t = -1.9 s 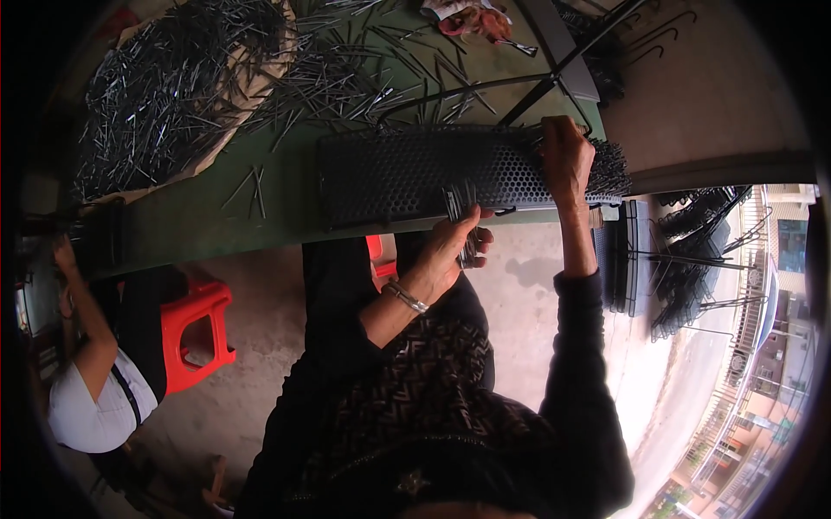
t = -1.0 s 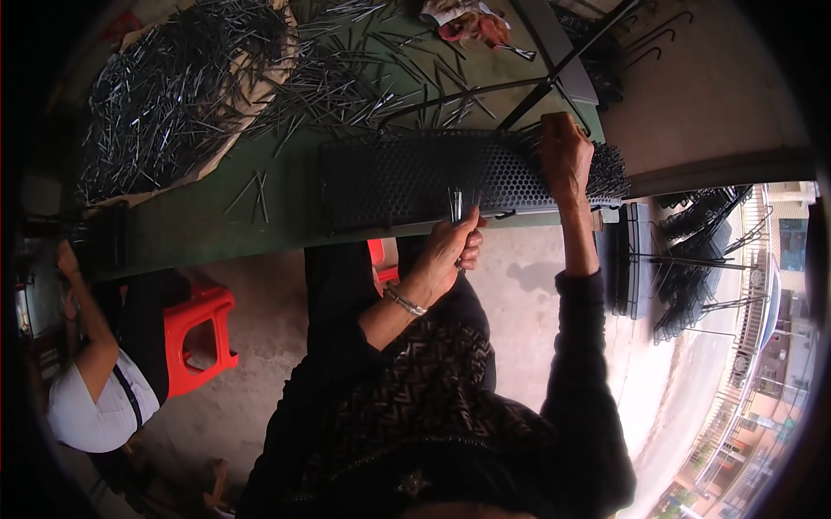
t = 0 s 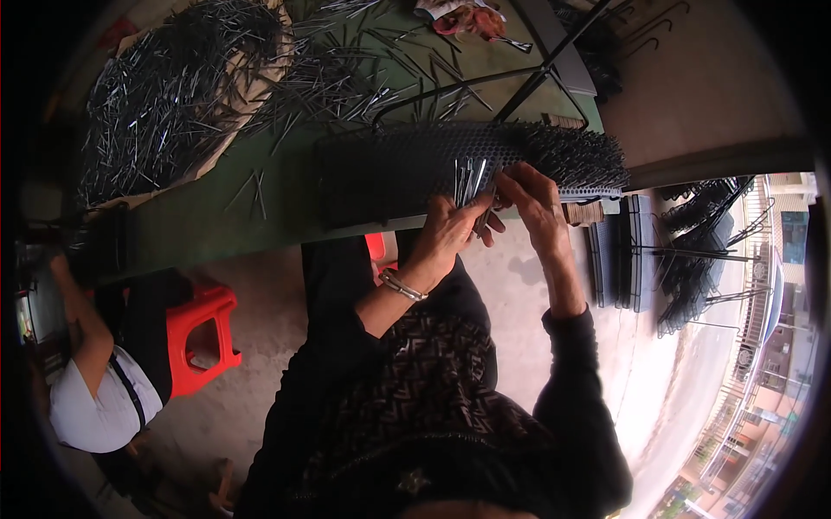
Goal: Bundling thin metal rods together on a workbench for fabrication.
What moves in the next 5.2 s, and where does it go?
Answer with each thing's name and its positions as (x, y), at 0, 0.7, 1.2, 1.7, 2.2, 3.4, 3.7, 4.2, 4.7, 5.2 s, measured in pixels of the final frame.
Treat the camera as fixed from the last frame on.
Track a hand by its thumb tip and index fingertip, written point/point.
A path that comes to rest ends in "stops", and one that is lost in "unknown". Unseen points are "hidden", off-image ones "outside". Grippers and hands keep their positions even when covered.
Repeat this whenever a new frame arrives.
small bundle of thin metal rods: (469, 188) (473, 189) (475, 199) (462, 199) (454, 218) (463, 210) (460, 209) (457, 219) (460, 220) (465, 209)
left hand: (493, 192)/(499, 210) (494, 195)/(502, 208) (491, 209)/(497, 218) (485, 204)/(492, 219) (470, 214)/(482, 225) (478, 209)/(492, 218) (482, 208)/(495, 216) (476, 207)/(486, 212) (470, 208)/(483, 217) (481, 206)/(494, 215)
right hand: (502, 176)/(500, 186) (512, 176)/(507, 181) (514, 178)/(508, 180) (520, 177)/(515, 174) (551, 119)/(547, 113) (527, 123)/(529, 117) (498, 169)/(496, 173) (554, 151)/(549, 150) (553, 134)/(549, 134) (523, 150)/(525, 149)

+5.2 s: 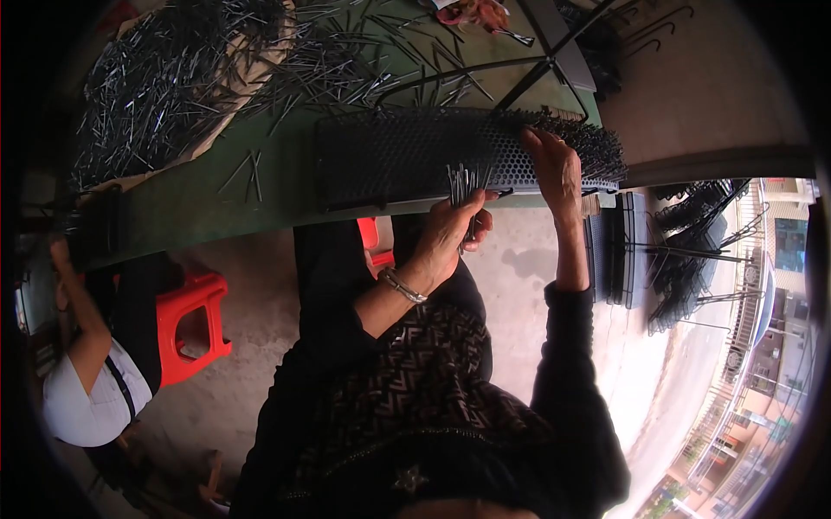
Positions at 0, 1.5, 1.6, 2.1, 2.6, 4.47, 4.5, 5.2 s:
small bundle of thin metal rods: (466, 195) (453, 192) (458, 202) (460, 213) (459, 206) (456, 204) (457, 205) (474, 205)
left hand: (482, 191)/(495, 202) (477, 191)/(487, 203) (473, 192)/(483, 204) (472, 195)/(485, 207) (471, 193)/(483, 205) (467, 194)/(478, 201) (468, 194)/(479, 202) (492, 206)/(500, 210)
right hand: (526, 139)/(527, 139) (557, 160)/(550, 158) (578, 148)/(573, 145) (574, 135)/(569, 135) (557, 135)/(554, 130) (580, 153)/(575, 150) (577, 154)/(572, 151) (513, 179)/(509, 175)

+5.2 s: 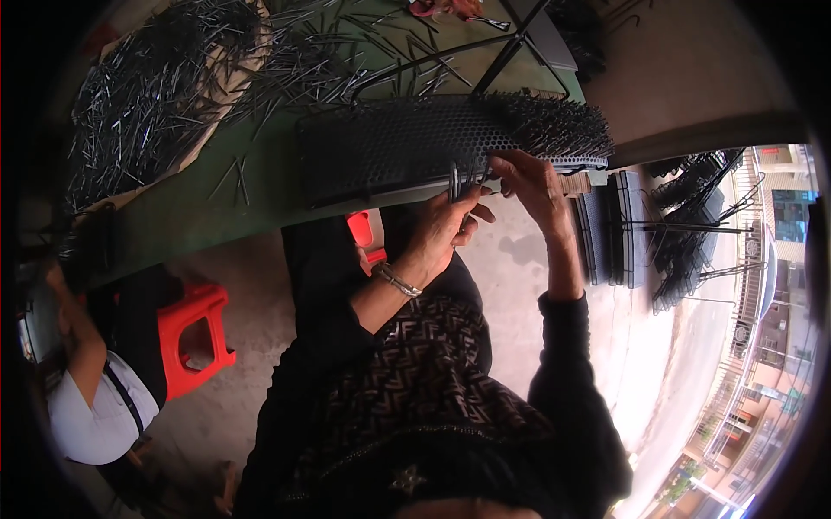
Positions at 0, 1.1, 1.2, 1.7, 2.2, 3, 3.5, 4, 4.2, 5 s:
small bundle of thin metal rods: (461, 191) (466, 190) (468, 190) (473, 190) (466, 191) (450, 192) (450, 175) (462, 180) (463, 180) (446, 179)
left hand: (479, 191)/(488, 194) (479, 193)/(490, 208) (480, 193)/(492, 208) (481, 191)/(494, 204) (480, 189)/(491, 197) (460, 181)/(475, 190) (463, 175)/(481, 188) (476, 183)/(491, 192) (478, 183)/(494, 191) (457, 176)/(472, 192)
right hand: (498, 162)/(495, 159) (569, 140)/(563, 141) (572, 134)/(568, 134) (546, 137)/(548, 137) (506, 170)/(500, 171) (521, 88)/(519, 84) (494, 101)/(494, 100) (477, 161)/(476, 166) (482, 159)/(481, 164) (540, 93)/(540, 91)

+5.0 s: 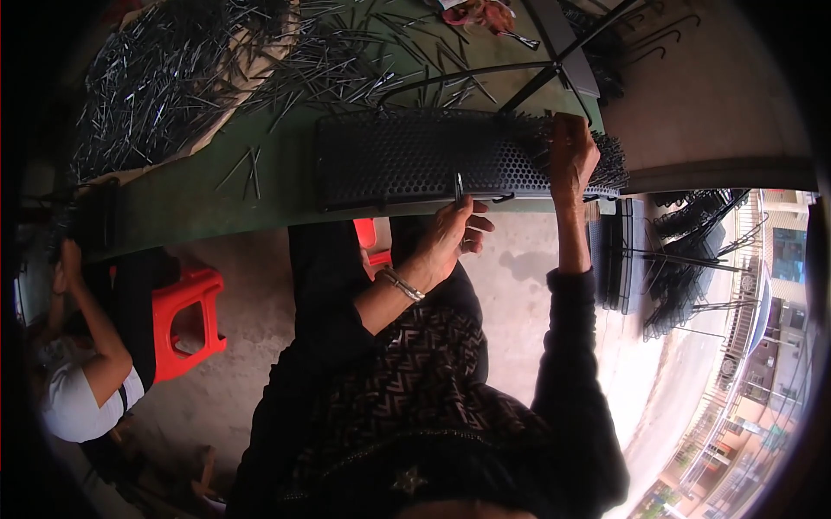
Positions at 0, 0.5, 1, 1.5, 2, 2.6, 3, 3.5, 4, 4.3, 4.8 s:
small bundle of thin metal rods: (460, 195) (465, 195) (466, 193) (468, 194) (482, 194) (495, 199) (497, 203) (540, 174) hidden hidden hidden
left hand: (471, 193)/(483, 210) (475, 195)/(487, 215) (473, 193)/(488, 216) (477, 194)/(494, 217) (485, 192)/(504, 219) (498, 201)/(519, 228) (504, 210)/(521, 233) (495, 201)/(502, 216) (483, 215)/(495, 224) stops
right hand: (561, 119)/(561, 116) (557, 120)/(557, 119) (553, 120)/(552, 121) (542, 116)/(543, 118) (540, 124)/(539, 120) (503, 194)/(499, 195) (509, 194)/(502, 190) (562, 162)/(554, 157) (571, 139)/(568, 132) (569, 142)/(565, 136) (568, 145)/(563, 137)

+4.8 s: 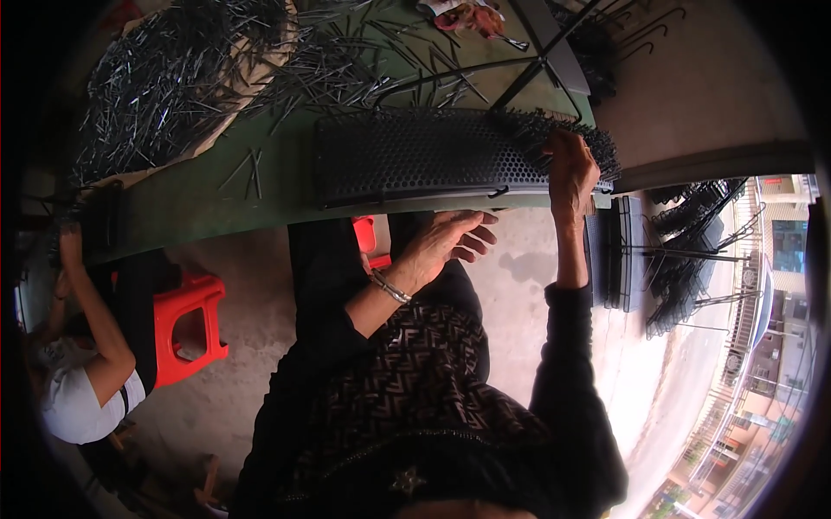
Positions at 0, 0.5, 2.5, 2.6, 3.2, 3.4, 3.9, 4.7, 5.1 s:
large handful of thin metal rods: hidden hidden hidden hidden hidden hidden hidden (213, 80) (264, 78)
left hand: (480, 214)/(492, 225) (478, 213)/(490, 222) (200, 110)/(152, 117) (200, 112)/(152, 122) (186, 148)/(152, 115) (185, 136)/(164, 102) (186, 131)/(171, 99) (240, 100)/(215, 76) (287, 85)/(271, 75)
right hand: (560, 140)/(555, 132) (548, 130)/(546, 129) (345, 99)/(351, 86) (345, 98)/(349, 86) (337, 102)/(343, 92) (342, 102)/(347, 92) (337, 100)/(344, 93) (320, 91)/(328, 87) (288, 76)/(290, 77)

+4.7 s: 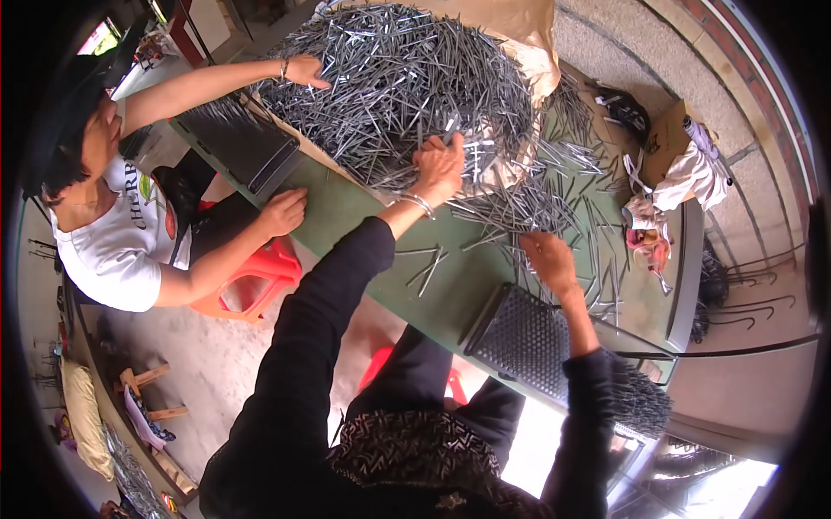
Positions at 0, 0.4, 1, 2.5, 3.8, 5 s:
large handful of thin metal rods: (445, 140) (487, 183) (513, 198) (515, 187) (515, 196) (502, 188)
left hand: (453, 179)/(450, 140) (499, 206)/(495, 187) (504, 208)/(503, 197) (529, 178)/(530, 176) (520, 171)/(521, 175) (498, 149)/(499, 159)
right hand: (522, 241)/(527, 238) (505, 199)/(502, 195) (532, 202)/(533, 207) (517, 202)/(520, 197) (534, 199)/(536, 184) (537, 211)/(531, 218)

